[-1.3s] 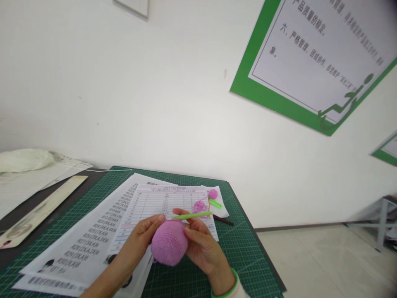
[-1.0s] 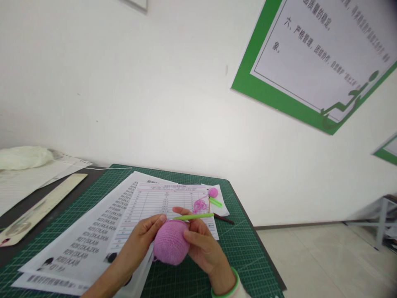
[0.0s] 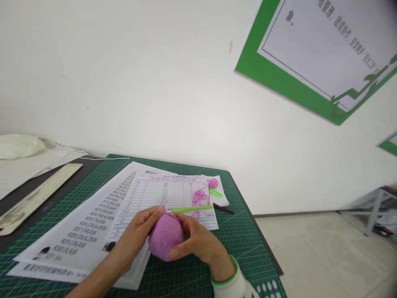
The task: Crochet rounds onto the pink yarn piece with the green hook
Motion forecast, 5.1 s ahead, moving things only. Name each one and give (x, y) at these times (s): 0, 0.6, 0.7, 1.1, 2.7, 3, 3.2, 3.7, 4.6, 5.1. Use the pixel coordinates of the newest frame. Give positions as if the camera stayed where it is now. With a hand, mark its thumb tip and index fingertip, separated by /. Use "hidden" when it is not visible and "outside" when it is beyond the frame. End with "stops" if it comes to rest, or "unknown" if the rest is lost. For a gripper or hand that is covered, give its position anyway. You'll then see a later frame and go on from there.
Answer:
pink crocheted piece: (166, 236) (165, 231) (164, 231) (165, 237) (170, 236) (170, 235) (168, 236) (163, 239) (164, 236) (163, 223)
green crochet hook: (190, 209) (184, 201) (185, 201) (189, 206) hidden hidden (190, 205) (188, 205) (186, 203) (183, 195)
right hand: (166, 262)/(161, 221) (160, 244)/(165, 215) (161, 243)/(165, 218) (167, 248)/(165, 227) unknown

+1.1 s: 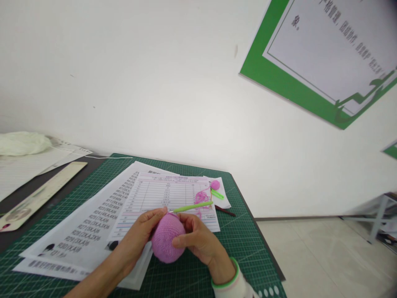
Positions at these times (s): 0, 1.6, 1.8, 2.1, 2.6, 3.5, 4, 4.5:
pink crocheted piece: (168, 238) (172, 237) (172, 236) (170, 236) (166, 240) (166, 237) (166, 224) (181, 209)
green crochet hook: (192, 207) hidden hidden (193, 206) (192, 206) (190, 204) (186, 196) (210, 194)

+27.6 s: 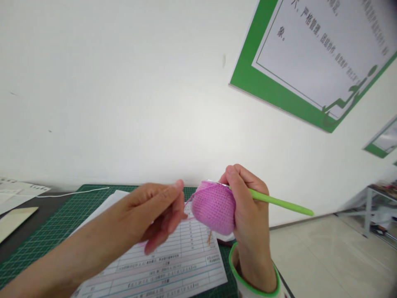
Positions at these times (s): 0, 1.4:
pink crocheted piece: (214, 207) (195, 213)
green crochet hook: (265, 199) (256, 249)
left hand: (186, 194)/(176, 236) (185, 191)/(188, 172)
right hand: (228, 167)/(226, 195) (204, 191)/(208, 218)

